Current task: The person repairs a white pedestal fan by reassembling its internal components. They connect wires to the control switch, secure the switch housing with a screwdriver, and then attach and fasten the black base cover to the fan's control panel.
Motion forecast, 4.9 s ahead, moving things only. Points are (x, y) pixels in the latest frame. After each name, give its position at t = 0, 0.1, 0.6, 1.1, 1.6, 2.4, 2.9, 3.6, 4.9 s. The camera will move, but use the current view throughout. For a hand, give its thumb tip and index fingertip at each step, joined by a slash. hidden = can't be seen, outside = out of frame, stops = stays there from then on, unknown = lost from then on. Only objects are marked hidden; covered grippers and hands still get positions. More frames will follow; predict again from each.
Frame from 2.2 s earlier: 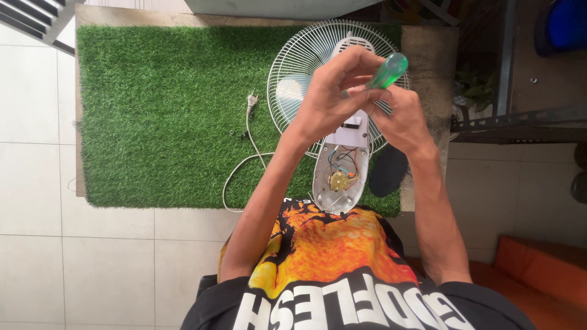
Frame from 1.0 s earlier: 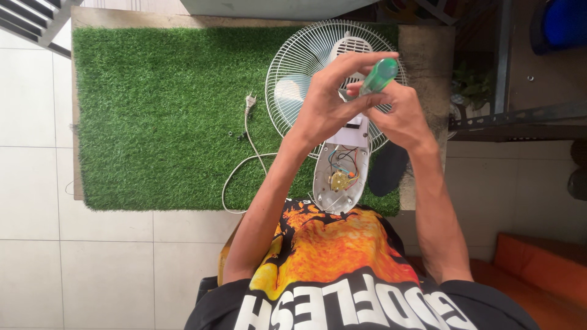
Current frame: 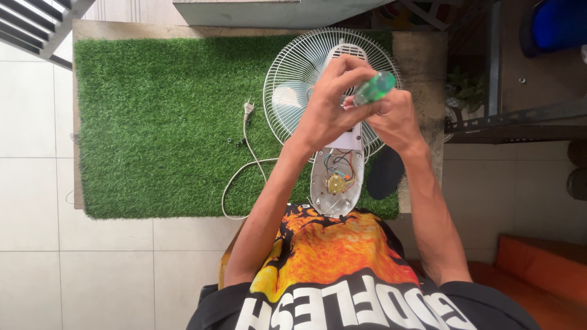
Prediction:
green-handled screwdriver: (366, 95) (366, 92) (376, 88) (372, 85) (376, 84) (368, 91) (405, 106) (396, 119) (381, 124)
left hand: (385, 109)/(379, 76) (377, 107)/(376, 73) (377, 106)/(381, 69) (376, 101)/(372, 73) (376, 101)/(374, 70) (376, 105)/(375, 76) (329, 112)/(319, 90) (329, 125)/(318, 104) (391, 145)/(402, 117)
right hand: (355, 108)/(352, 96) (355, 107)/(353, 94) (362, 108)/(354, 101) (357, 108)/(354, 91) (354, 103)/(356, 84) (350, 106)/(355, 94) (360, 117)/(367, 111) (357, 130)/(362, 123) (365, 132)/(362, 124)

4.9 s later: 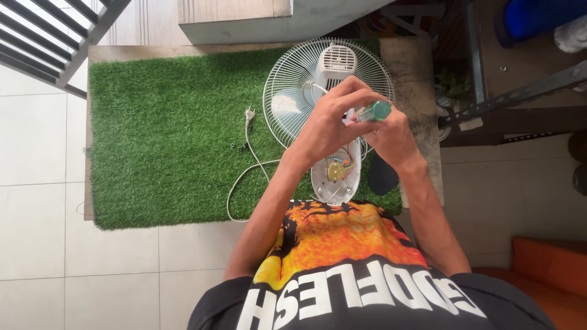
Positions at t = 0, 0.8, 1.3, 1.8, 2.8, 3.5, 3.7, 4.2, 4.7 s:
left hand: (378, 129)/(384, 101) (376, 130)/(379, 85) (374, 134)/(386, 93) (380, 130)/(386, 100) (371, 121)/(383, 91) (375, 126)/(382, 97) (378, 133)/(384, 106) (378, 124)/(389, 92) (382, 130)/(395, 80)

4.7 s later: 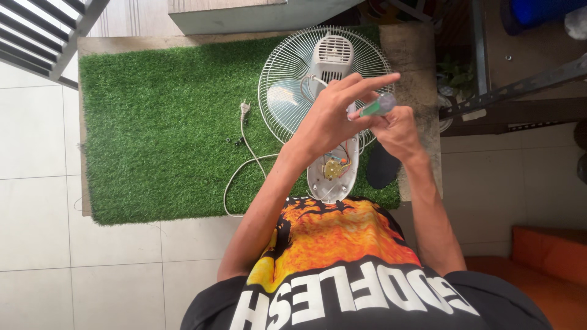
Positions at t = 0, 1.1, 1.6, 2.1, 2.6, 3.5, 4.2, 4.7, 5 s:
green-handled screwdriver: (372, 108) (377, 117) (367, 104) (354, 99) (345, 104) (332, 111) (330, 115) (331, 109) (337, 112)
left hand: (382, 126)/(397, 73) (327, 121)/(322, 99) (324, 120)/(320, 100) (322, 118)/(320, 100) (323, 118)/(319, 101) (323, 116)/(320, 93) (349, 131)/(341, 102) (348, 121)/(325, 99) (313, 116)/(305, 95)
right hand: (366, 118)/(356, 112) (355, 117)/(356, 112) (337, 111)/(338, 104) (329, 113)/(329, 105) (326, 115)/(324, 107) (322, 117)/(326, 105) (327, 125)/(322, 115) (331, 125)/(317, 99) (324, 122)/(317, 112)

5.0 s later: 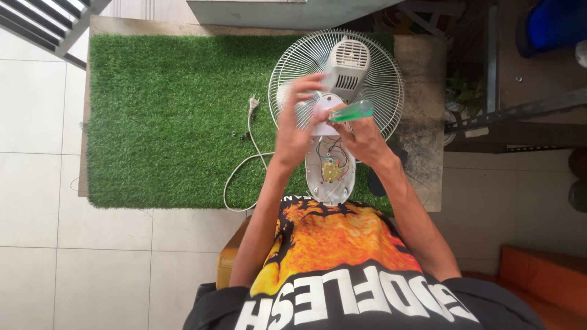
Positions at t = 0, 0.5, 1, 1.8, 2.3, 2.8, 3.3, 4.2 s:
green-handled screwdriver: (346, 114) (340, 104) (345, 114) (360, 100) (376, 103) (379, 94) (380, 96) (364, 103)
left hand: (324, 115)/(318, 94) (315, 124)/(318, 106) (328, 122)/(331, 102) (337, 118)/(337, 99) (335, 116)/(336, 98) (334, 121)/(335, 101) (334, 126)/(337, 106) (377, 119)/(386, 86)
right hand: (332, 123)/(327, 112) (328, 117)/(321, 113) (335, 119)/(337, 110) (336, 113)/(340, 102) (340, 111)/(343, 104) (342, 106)/(346, 100) (342, 115)/(345, 108) (364, 132)/(354, 89)

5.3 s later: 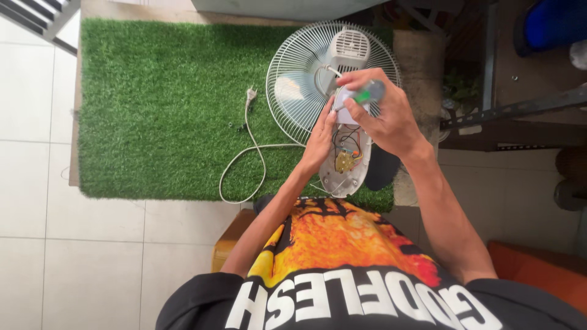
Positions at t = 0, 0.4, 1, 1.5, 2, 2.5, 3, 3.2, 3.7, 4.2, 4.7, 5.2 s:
green-handled screwdriver: (362, 96) (351, 85) (366, 92) (376, 86) (384, 82) (376, 93) (379, 91) (380, 92) (451, 95) (370, 158) (364, 150) (390, 163)
black base cover: (382, 169) (382, 169) (382, 169) (382, 169) (382, 169) (382, 169) (382, 169) (382, 169) (382, 169) (382, 169) (382, 169) (380, 155)
left hand: (332, 112)/(334, 95) (336, 109)/(337, 94) (336, 108)/(336, 91) (340, 109)/(340, 93) (337, 109)/(338, 93) (339, 108)/(337, 92) (334, 105)/(335, 88) (332, 103)/(332, 88) (336, 111)/(328, 98) (327, 106)/(323, 93) (333, 103)/(328, 90) (320, 104)/(324, 114)
right hand: (349, 103)/(353, 91) (343, 95)/(340, 76) (348, 96)/(360, 82) (358, 84)/(367, 72) (385, 81)/(389, 58) (364, 95)/(369, 68) (377, 96)/(371, 84) (372, 97)/(382, 82) (446, 80)/(452, 80) (359, 136)/(360, 149) (353, 137)/(354, 145) (378, 147)/(391, 154)

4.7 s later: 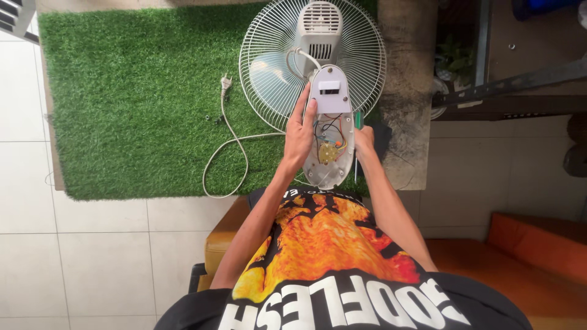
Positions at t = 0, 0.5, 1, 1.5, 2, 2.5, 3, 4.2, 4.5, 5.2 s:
green-handled screwdriver: (358, 138) (386, 150) (382, 160) (406, 159) (364, 158) (362, 152) (357, 149) (362, 141) (363, 140) (376, 115)
black base cover: (375, 144) (370, 148) (370, 142) (375, 136) (325, 142) stops
left hand: (313, 103)/(309, 85) (301, 102)/(309, 109) (308, 119)/(310, 103) (306, 113)/(310, 97) (298, 112)/(310, 97) (305, 124)/(309, 98) (306, 121)/(308, 102) (305, 118)/(309, 103) (304, 117)/(310, 103) (308, 120)/(307, 102)
right hand: (346, 124)/(347, 132) (372, 134)/(387, 140) (370, 147)/(383, 149) (389, 152)/(394, 147) (343, 151)/(353, 151) (342, 146)/(353, 149) (338, 140)/(355, 151) (341, 144)/(350, 142) (338, 144)/(350, 142) (355, 113)/(359, 118)

